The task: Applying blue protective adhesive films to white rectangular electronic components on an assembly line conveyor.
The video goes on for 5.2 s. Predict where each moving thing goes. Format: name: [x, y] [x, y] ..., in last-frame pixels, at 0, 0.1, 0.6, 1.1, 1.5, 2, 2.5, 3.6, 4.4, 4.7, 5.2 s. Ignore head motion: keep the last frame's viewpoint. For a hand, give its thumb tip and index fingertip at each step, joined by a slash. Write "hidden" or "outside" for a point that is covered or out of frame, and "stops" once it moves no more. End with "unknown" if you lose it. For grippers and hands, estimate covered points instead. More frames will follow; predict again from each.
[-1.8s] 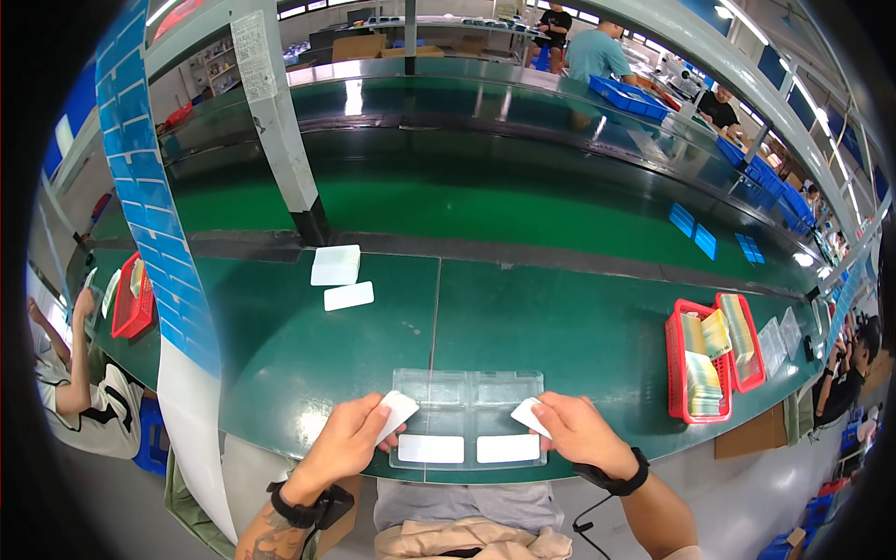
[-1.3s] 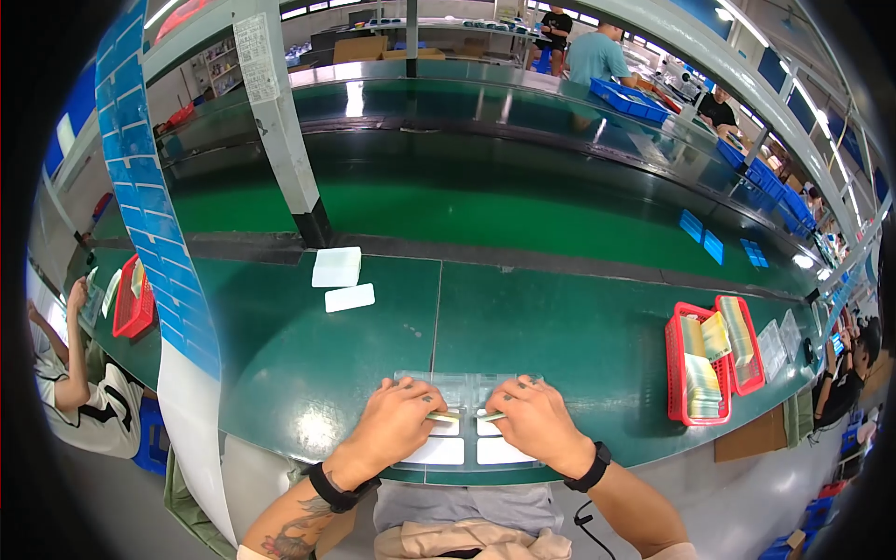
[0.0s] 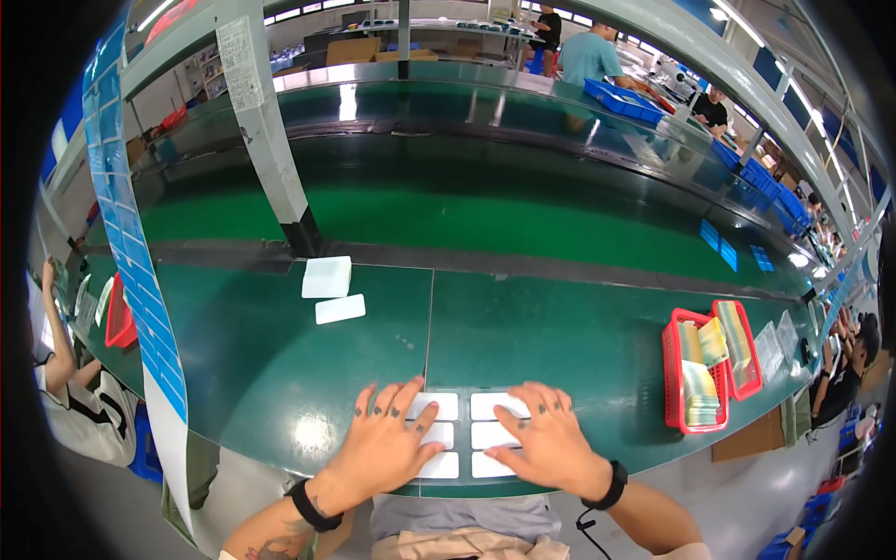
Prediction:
blue adhesive film sheet: hidden hidden hidden hidden hidden hidden hidden [189, 517] [556, 501] [396, 552] [422, 524]
long backing strip with blue films: [143, 287] [143, 287] [143, 287] [143, 287] [143, 287] [143, 287] [142, 209] [82, 343] [147, 257] stops
left hand: [439, 450]/[434, 409] [441, 477]/[434, 431] [447, 491]/[435, 445] [446, 516]/[434, 474] [453, 502]/[437, 455] [457, 455]/[442, 409] [147, 326]/[127, 310] outside/[214, 552] [179, 489]/[170, 479] outside/[421, 529] [330, 519]/[376, 511]
right hand: [488, 455]/[501, 413] [485, 487]/[500, 439] [482, 494]/[499, 449] [472, 528]/[483, 478] [481, 509]/[494, 459] [480, 470]/[496, 420] [598, 473]/[594, 456] outside/[222, 553] [606, 510]/[617, 502] outside [504, 536]/[499, 529]

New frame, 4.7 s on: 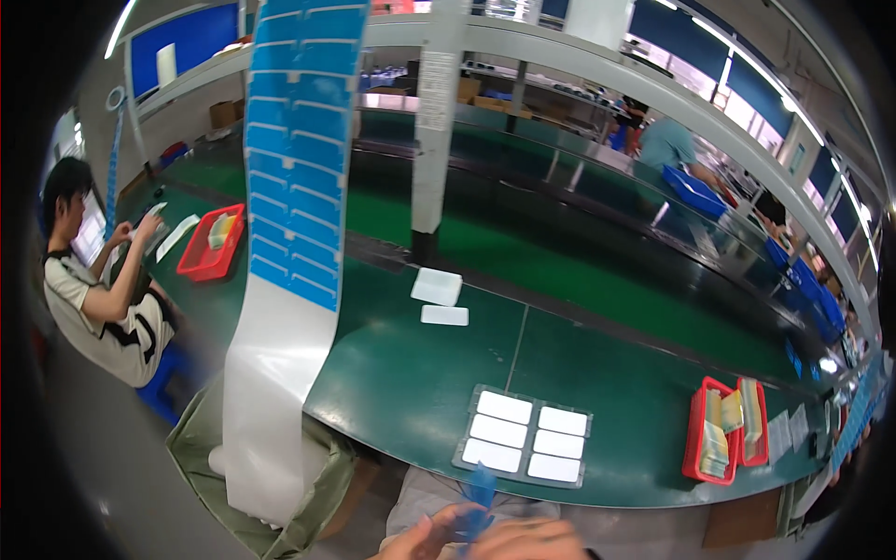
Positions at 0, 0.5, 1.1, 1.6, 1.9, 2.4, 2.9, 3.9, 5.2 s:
blue adhesive film sheet: [476, 504] [475, 503] [526, 443] [531, 440] [531, 442] [537, 439] [526, 440] stops
left hand: [447, 530]/[483, 501] [391, 484]/[433, 488] [446, 404]/[448, 396] [469, 406]/[472, 404] [467, 408]/[468, 406] [455, 458]/[457, 454] [447, 457]/[450, 453] [445, 459]/[447, 455] [474, 473]/[476, 434]
right hand: outside [543, 525]/[539, 519] [584, 461]/[577, 448] [587, 458]/[583, 449] [589, 458]/[585, 449] [588, 454]/[585, 444] [602, 451]/[604, 447] [582, 481]/[580, 482] [575, 452]/[584, 438]

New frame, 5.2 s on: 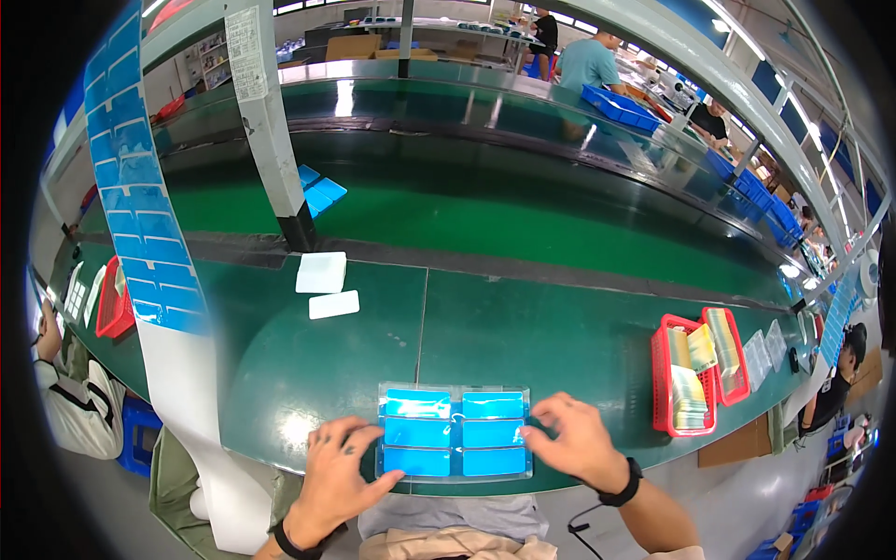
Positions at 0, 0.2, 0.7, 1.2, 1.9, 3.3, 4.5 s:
blue adhesive film sheet: [455, 433] [456, 433] [443, 437] [490, 265] [694, 246] stops
left hand: [405, 481]/[392, 440] [408, 489]/[377, 435] [411, 486]/[367, 422] [414, 484]/[369, 421] [330, 319]/[321, 297] [320, 298]/[319, 280] [319, 482]/[308, 485]
right hand: [515, 439]/[524, 420] [518, 441]/[533, 450] [518, 431]/[535, 454] [562, 194]/[573, 218] [461, 318]/[480, 312] [397, 301]/[415, 299] [332, 287]/[340, 266]

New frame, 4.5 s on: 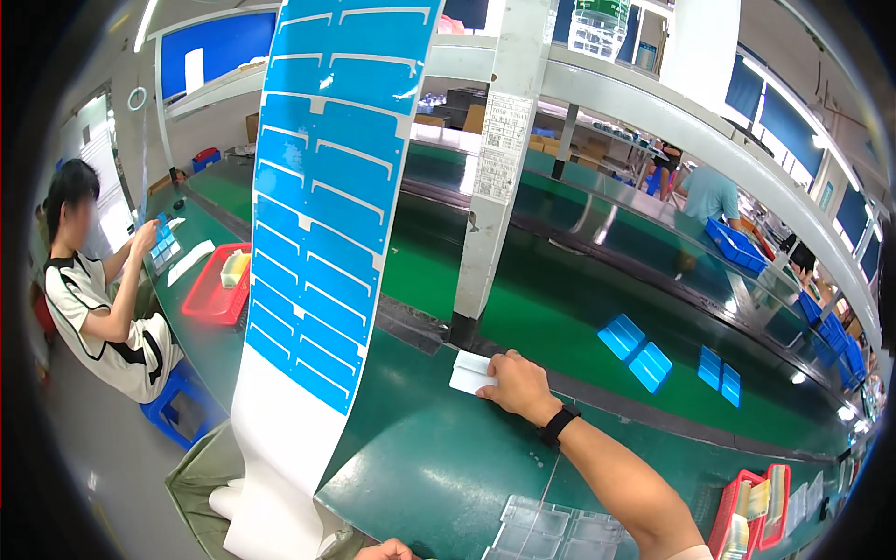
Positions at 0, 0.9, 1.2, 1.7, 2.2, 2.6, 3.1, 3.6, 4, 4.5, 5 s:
white rectangular component: hidden [467, 558] outside stops
white rectangular component: hidden hidden hidden [508, 542] [543, 539] [537, 544] stops
white rectangular component: hidden [639, 556] outside outside [589, 554] stops
left hand: outside [459, 552]/[472, 550] outside/[520, 554] [507, 545]/[521, 542] [533, 528]/[536, 525] [527, 528]/[541, 524] [538, 520]/[551, 505] [538, 554]/[548, 523] outside/[550, 527] outside/[538, 553] outside
right hand: [483, 391]/[496, 374] outside outside outside [599, 547]/[601, 543] [605, 543]/[609, 539] [599, 532]/[604, 516] outside/[599, 536] outside/[590, 539] outside outside

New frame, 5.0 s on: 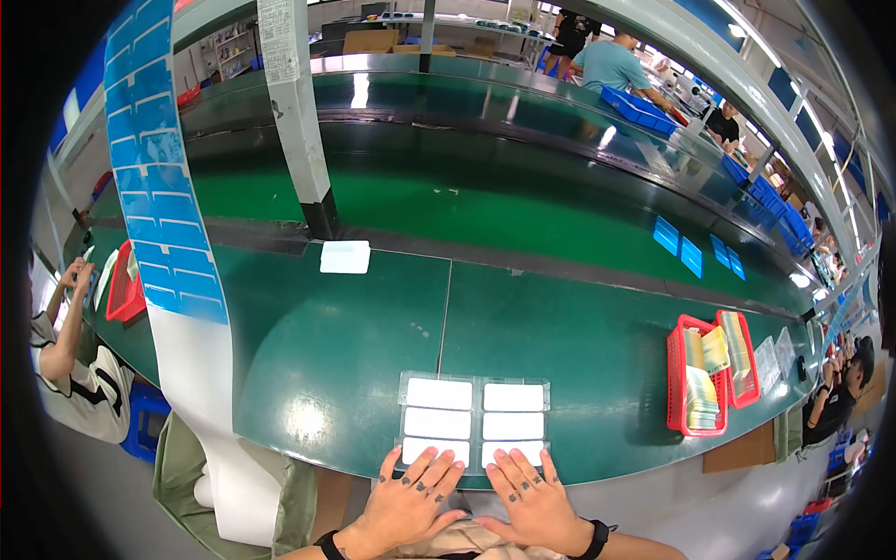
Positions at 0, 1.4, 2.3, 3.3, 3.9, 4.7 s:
blue adhesive film sheet: hidden [220, 439] [633, 500] [443, 510] [452, 446] [484, 430]
left hand: [465, 513]/[460, 468] [261, 514]/[254, 507] [201, 508]/[186, 491] [390, 481]/[415, 472] [342, 394]/[352, 376] [406, 406]/[408, 399]
right hand: [480, 517]/[492, 472] [302, 556]/[291, 536] [671, 509]/[669, 489] [522, 515]/[548, 522] [537, 452]/[538, 448] [558, 429]/[556, 427]

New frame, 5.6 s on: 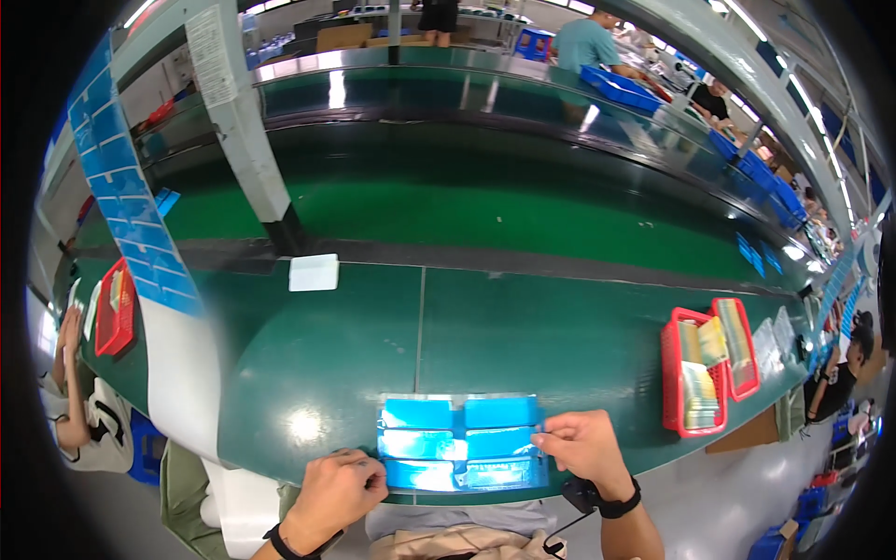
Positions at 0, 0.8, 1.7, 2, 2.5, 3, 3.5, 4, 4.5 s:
left hand: [377, 478]/[377, 478] [380, 478]/[380, 475] [416, 466]/[423, 442] [447, 460]/[453, 435] [408, 499]/[376, 443] [414, 496]/[373, 434] [415, 495]/[375, 435] stops
right hand: [539, 436]/[543, 435] [551, 433]/[553, 431] [518, 461]/[506, 440] [488, 460]/[484, 435] [529, 443]/[544, 444] [534, 422]/[553, 433] [530, 433]/[550, 440] [485, 461]/[512, 422] [487, 433]/[510, 386]

